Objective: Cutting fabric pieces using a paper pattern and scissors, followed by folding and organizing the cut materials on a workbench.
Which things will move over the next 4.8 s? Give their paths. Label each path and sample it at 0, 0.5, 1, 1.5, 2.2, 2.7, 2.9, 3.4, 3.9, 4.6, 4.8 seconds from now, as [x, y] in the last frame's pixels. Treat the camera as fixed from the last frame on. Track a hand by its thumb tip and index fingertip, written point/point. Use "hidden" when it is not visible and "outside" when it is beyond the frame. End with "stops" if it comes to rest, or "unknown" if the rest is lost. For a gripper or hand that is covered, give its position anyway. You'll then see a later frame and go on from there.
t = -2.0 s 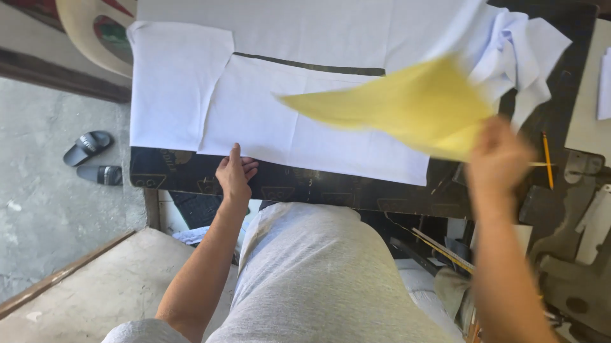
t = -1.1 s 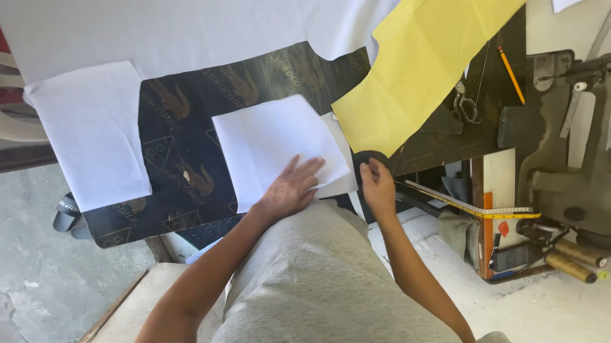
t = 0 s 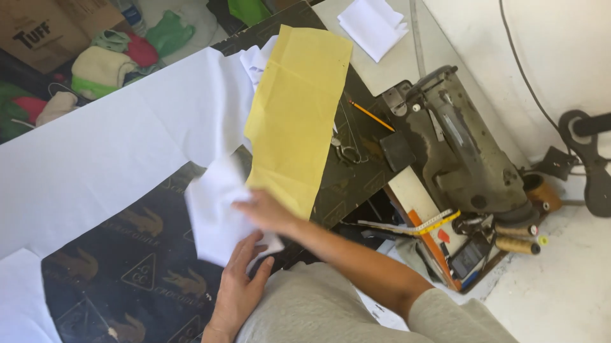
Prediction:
yellow paper pattern: [298, 114] [298, 114] [293, 89] [349, 83] [323, 119] stops
cut white fabric panel: [224, 212] [387, 13] [360, 47] stops
large white fabric sheet: [119, 157] [119, 157] [119, 157] [79, 192] [76, 202] [68, 263] [72, 277] [67, 290] [66, 286] [39, 318] [43, 311]
left hand: [270, 259]/[261, 232] [262, 199]/[238, 196] [236, 173]/[224, 164] [104, 254]/[77, 245] [184, 210]/[159, 195] [55, 319]/[9, 331] [90, 298]/[48, 300] [108, 303]/[71, 296] [70, 259]/[71, 255] outside/[129, 333] [129, 312]/[121, 293]
right hand: [234, 204]/[234, 212] [354, 105]/[357, 94] [320, 165]/[309, 159] [395, 163]/[394, 143] [234, 162]/[226, 129] [280, 158]/[276, 155] [281, 211]/[276, 209] [274, 232]/[270, 203] [277, 212]/[274, 211] [279, 226]/[273, 215] [262, 203]/[256, 188]

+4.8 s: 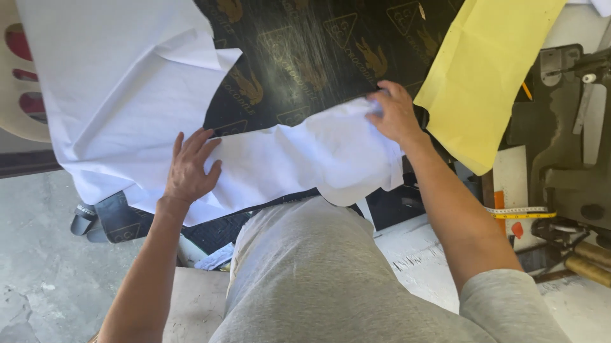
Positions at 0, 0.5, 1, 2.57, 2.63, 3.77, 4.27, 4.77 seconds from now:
large white fabric sheet: [158, 124] [153, 115] [215, 100] [217, 104] [215, 112] [239, 83] [113, 120] [145, 86]
left hand: [220, 161]/[220, 141] [229, 137]/[222, 104] [258, 146]/[257, 143] [108, 258]/[130, 245] [111, 253]/[133, 234] [169, 46]/[141, 37] [153, 42]/[134, 53] [222, 116]/[203, 84]
right hand: [368, 117]/[370, 99] [465, 89]/[468, 80] [524, 134]/[550, 107] [527, 28]/[521, 17] [525, 29]/[520, 20] [493, 98]/[493, 102] [217, 289]/[223, 275] [340, 103]/[340, 88]

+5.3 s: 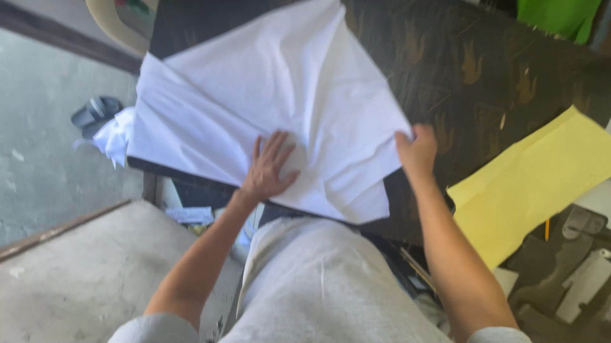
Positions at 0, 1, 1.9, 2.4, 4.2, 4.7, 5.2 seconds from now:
large white fabric sheet: [277, 119] [244, 121] [236, 120] [236, 125] hidden hidden [266, 106]
left hand: [298, 177]/[296, 149] [308, 168]/[283, 138] [248, 122]/[265, 102] [218, 158]/[217, 146] [198, 177]/[185, 143] unknown
right hand: [398, 133]/[409, 135] [345, 114]/[347, 104] [336, 139]/[340, 138] [322, 157]/[328, 147] unknown

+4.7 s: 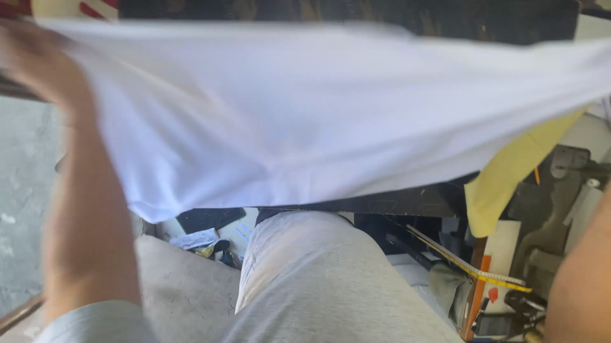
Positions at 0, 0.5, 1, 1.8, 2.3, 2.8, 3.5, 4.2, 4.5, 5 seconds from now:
large white fabric sheet: hidden [257, 120] [284, 122] [291, 136] [285, 137] [279, 127] [301, 99] [295, 123] [296, 119] [298, 107]

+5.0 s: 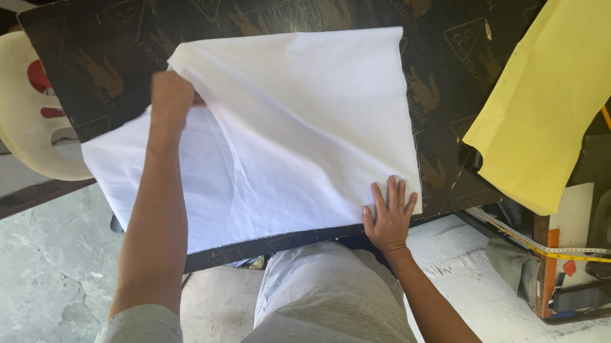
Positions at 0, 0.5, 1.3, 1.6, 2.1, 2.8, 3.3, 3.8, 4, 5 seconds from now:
large white fabric sheet: [267, 143] [272, 141] [261, 160] [260, 169] [268, 163] [266, 145] [267, 143] [266, 151] [266, 156] [278, 187]
left hand: [175, 69]/[186, 94] [240, 40]/[250, 53] [220, 164]/[223, 154] [246, 207]/[238, 203] [281, 179]/[271, 166] [157, 55]/[160, 65] [267, 86]/[257, 64] unknown
right hand: [365, 207]/[373, 185] [365, 207]/[373, 184] [370, 209]/[381, 185] [374, 206]/[386, 182] [361, 223]/[363, 201] [360, 225]/[361, 204] [348, 224]/[351, 200] [363, 215]/[370, 195] [387, 225]/[397, 191] [429, 219]/[429, 213]

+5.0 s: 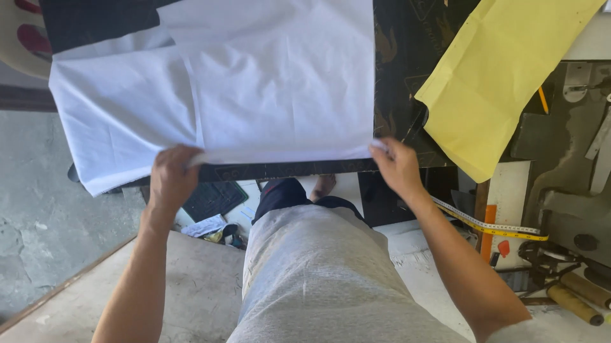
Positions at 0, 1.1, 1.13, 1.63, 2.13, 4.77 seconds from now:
large white fabric sheet: [224, 91] [207, 92] [207, 89] [139, 61] [178, 84] outside
left hand: [198, 157]/[203, 151] [81, 202]/[72, 201] [74, 194]/[62, 192] [219, 57]/outside [181, 110]/[177, 109] [77, 78]/[82, 83]
right hand: [367, 151]/[368, 146] [378, 125]/[383, 120] [379, 125]/[384, 120] [358, 55]/[374, 77] [410, 10]/[403, 14] [343, 3]/[344, 10]

